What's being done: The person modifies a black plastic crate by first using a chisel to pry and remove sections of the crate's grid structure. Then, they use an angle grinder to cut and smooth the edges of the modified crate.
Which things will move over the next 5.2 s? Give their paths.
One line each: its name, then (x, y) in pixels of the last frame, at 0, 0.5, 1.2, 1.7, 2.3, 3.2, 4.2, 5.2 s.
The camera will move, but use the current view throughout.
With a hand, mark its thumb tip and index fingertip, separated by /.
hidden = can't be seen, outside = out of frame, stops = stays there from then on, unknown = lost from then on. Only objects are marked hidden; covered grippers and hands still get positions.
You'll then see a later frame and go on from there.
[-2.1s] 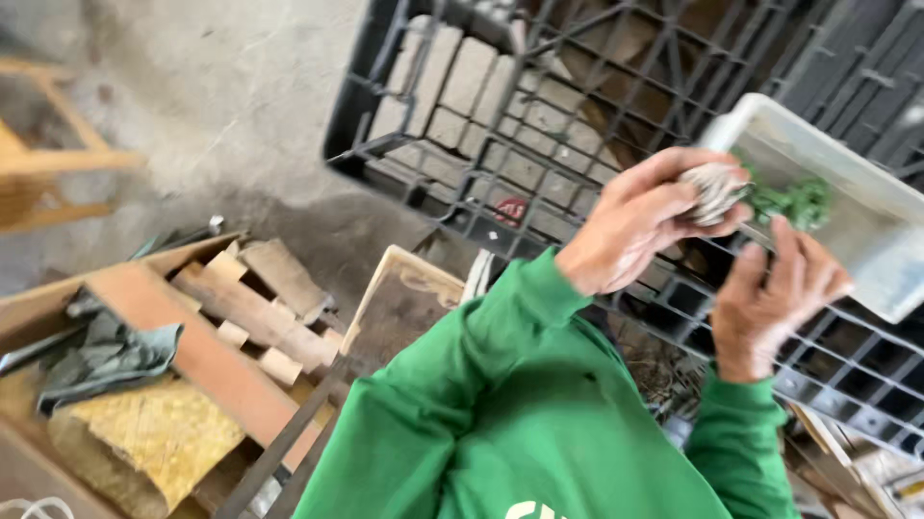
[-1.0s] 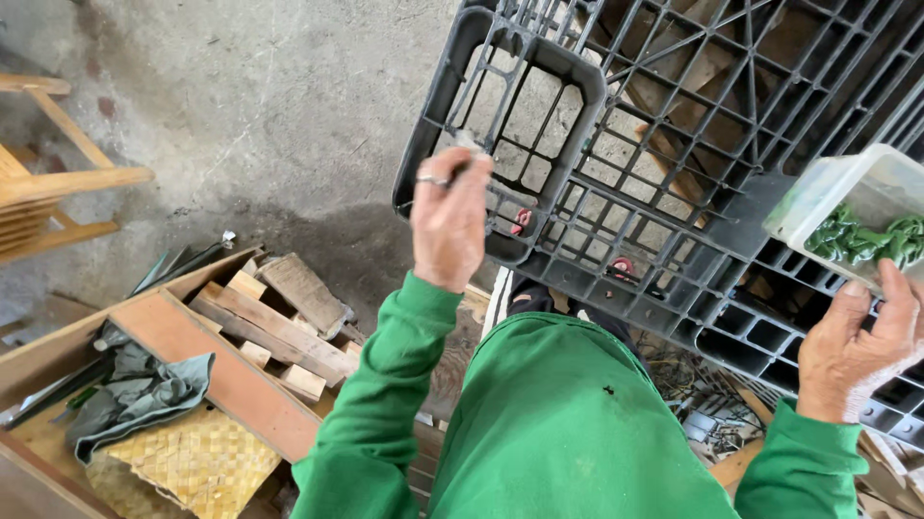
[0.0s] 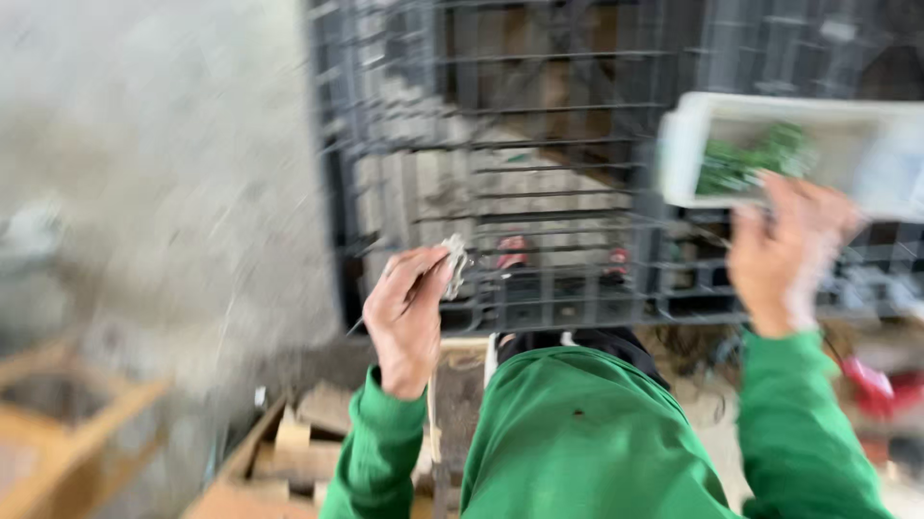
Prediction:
small off-white rag: (452, 265) (749, 151) stops
angle grinder: hidden (870, 438) (870, 438) (884, 445) (807, 422) (832, 253) (492, 282) (451, 281)
left hand: (445, 263)/(442, 245) outside (914, 446)/(875, 444) (889, 453)/(869, 437) (846, 452)/(814, 429) (789, 411)/(817, 390) (506, 332)/(493, 292) (463, 265)/(471, 248)
right hand: (743, 211)/(757, 185) (885, 336)/(878, 288) (859, 429)/(854, 430) (864, 428)/(855, 435) (757, 426)/(754, 409) (764, 337)/(775, 286) (519, 344)/(522, 269) (496, 313)/(463, 243)

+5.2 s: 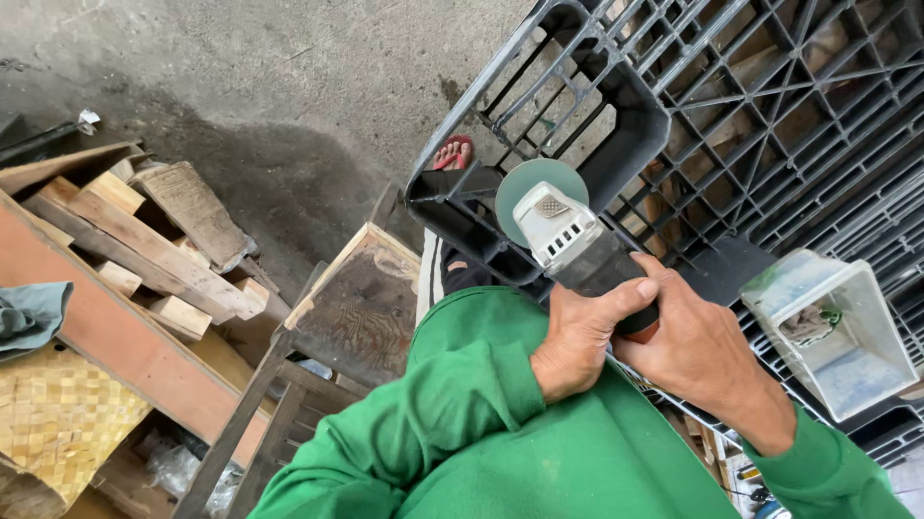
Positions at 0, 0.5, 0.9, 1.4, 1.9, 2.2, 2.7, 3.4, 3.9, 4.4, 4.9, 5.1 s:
angle grinder: (588, 259) (617, 228) (608, 240) (623, 229) (579, 285) (563, 281) (604, 227) (583, 206) (604, 209) (626, 231) (603, 248) (574, 276)
left hand: (653, 272)/(648, 253) (666, 269)/(661, 249) (664, 262)/(658, 244) (681, 255)/(680, 237) (634, 314)/(625, 292) (619, 306)/(613, 287) (660, 255)/(653, 240) (643, 230)/(640, 219) (659, 239)/(653, 226) (684, 263)/(680, 249) (656, 284)/(652, 268) (630, 307)/(626, 285)
right hand: (613, 325)/(636, 239) (626, 316)/(650, 234) (625, 315)/(646, 232) (637, 304)/(658, 224) (601, 364)/(619, 273) (587, 360)/(612, 269) (615, 308)/(642, 224) (608, 294)/(632, 205) (617, 302)/(643, 208) (634, 318)/(665, 233) (616, 337)/(641, 254) (605, 355)/(622, 270)

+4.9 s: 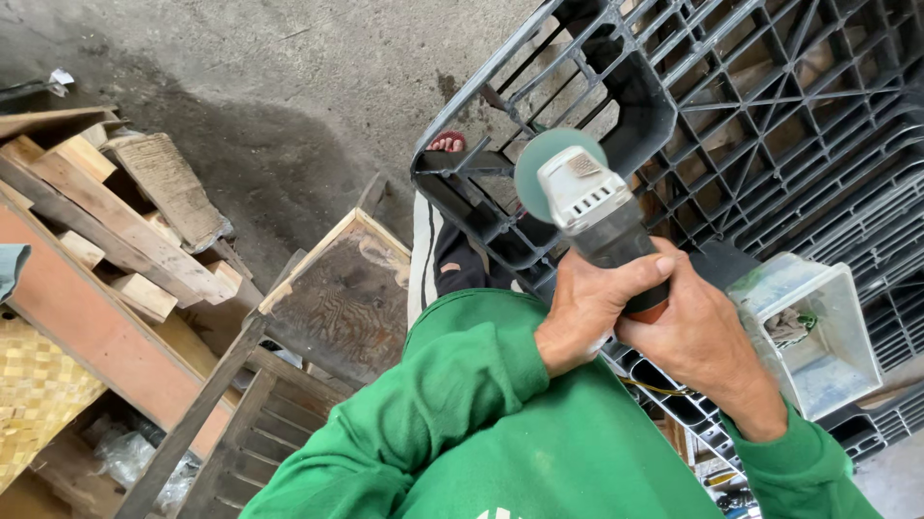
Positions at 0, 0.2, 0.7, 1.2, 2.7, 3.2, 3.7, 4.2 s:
angle grinder: (606, 231) (576, 257) (584, 246) (483, 255) (614, 251) (614, 271) (627, 274) (566, 267)
left hand: (661, 263)/(655, 250) (634, 285)/(628, 266) (646, 276)/(640, 262) (542, 273)/(538, 253) (666, 284)/(655, 266) (663, 305)/(657, 287) (682, 315)/(669, 296) (625, 304)/(615, 288)
right hand: (615, 318)/(644, 238) (603, 336)/(625, 252) (611, 326)/(635, 243) (540, 322)/(545, 234) (615, 338)/(652, 258) (621, 351)/(651, 273) (633, 356)/(674, 278) (580, 352)/(620, 268)

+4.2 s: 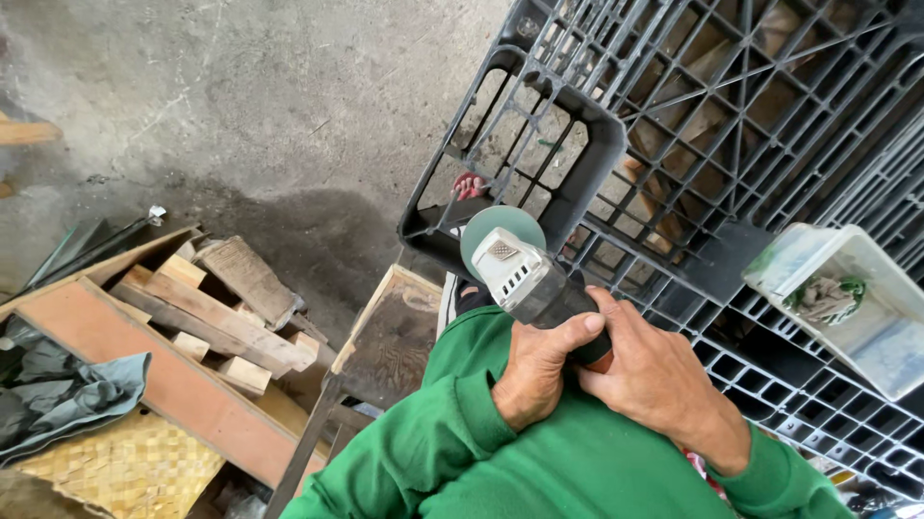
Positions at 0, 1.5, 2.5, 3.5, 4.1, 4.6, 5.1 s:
angle grinder: (541, 296) (522, 233) (817, 481) outside outside outside outside
left hand: (593, 322)/(590, 306) (571, 266)/(575, 258) outside/(801, 477) outside outside outside outside
right hand: (575, 371)/(595, 285) (547, 323)/(586, 241) outside/(800, 465) outside outside outside outside

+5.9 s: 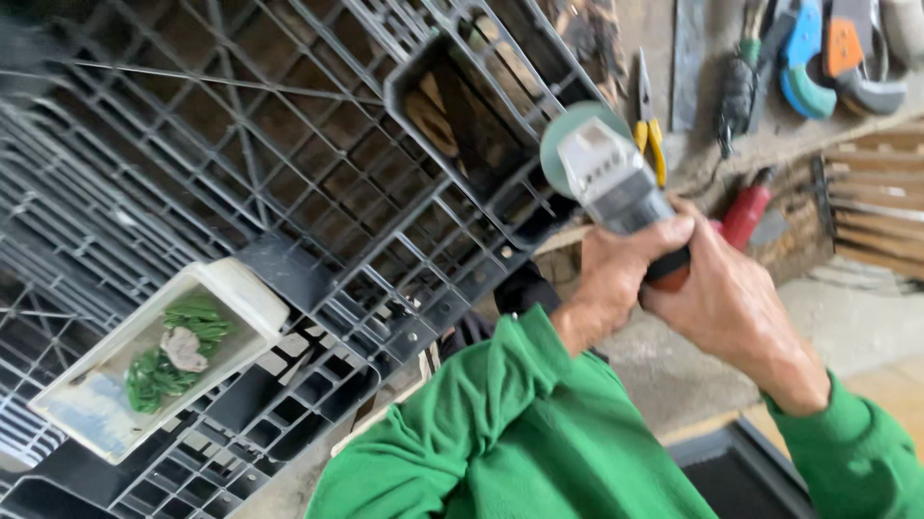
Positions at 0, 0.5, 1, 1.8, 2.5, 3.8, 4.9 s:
angle grinder: (624, 202) (692, 252) (740, 377) outside (508, 406) (453, 365) (554, 421)
left hand: (675, 226)/(671, 219) (736, 293)/(720, 282) (640, 489)/(667, 406) outside (534, 438)/(530, 412) (478, 370)/(490, 357) (537, 509)/(521, 477)
right hand: (637, 284)/(667, 208) (670, 329)/(705, 278) (707, 418)/(697, 392) outside/(585, 506) (495, 459)/(525, 412) (463, 414)/(480, 375) (555, 435)/(542, 431)

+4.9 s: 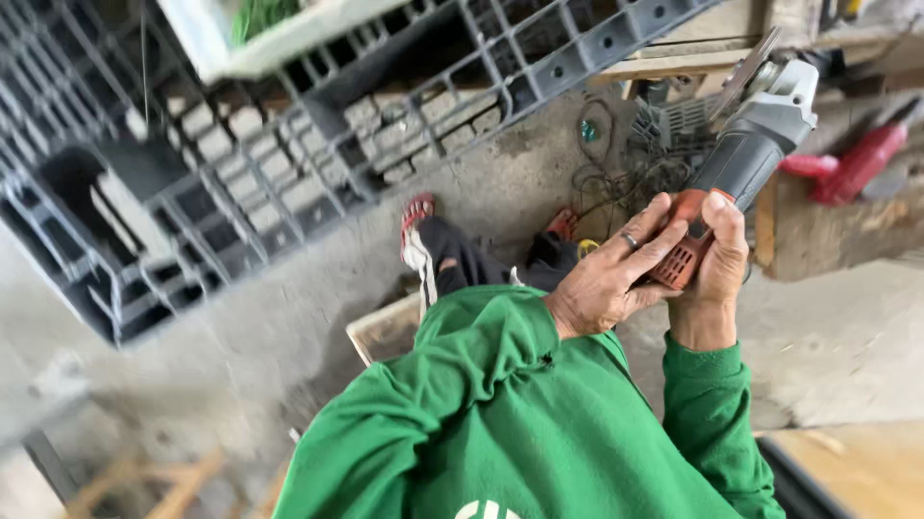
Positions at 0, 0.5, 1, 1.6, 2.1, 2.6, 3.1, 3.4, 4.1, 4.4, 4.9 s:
angle grinder: (738, 166) (629, 208) (649, 199) (571, 154) (573, 139) (562, 159) (570, 161) (581, 150) (570, 141) (525, 233) (386, 266)
left hand: (668, 301)/(682, 224) (550, 297)/(584, 256) (614, 308)/(613, 273) (599, 169)/(598, 164) (596, 153)/(598, 152) (586, 185)/(586, 178) (591, 192)/(591, 183) (603, 168)/(604, 164) (589, 167)/(594, 164) (551, 263)/(559, 253) (413, 283)/(415, 269)
right hand: (718, 207)/(689, 216) (608, 233)/(603, 230) (614, 236)/(631, 220) (563, 202)/(608, 140) (559, 184)/(608, 128) (540, 217)/(594, 162) (547, 220)/(602, 168) (563, 200)/(617, 145) (548, 196)/(600, 145) (506, 287)/(548, 234) (392, 320)/(415, 258)

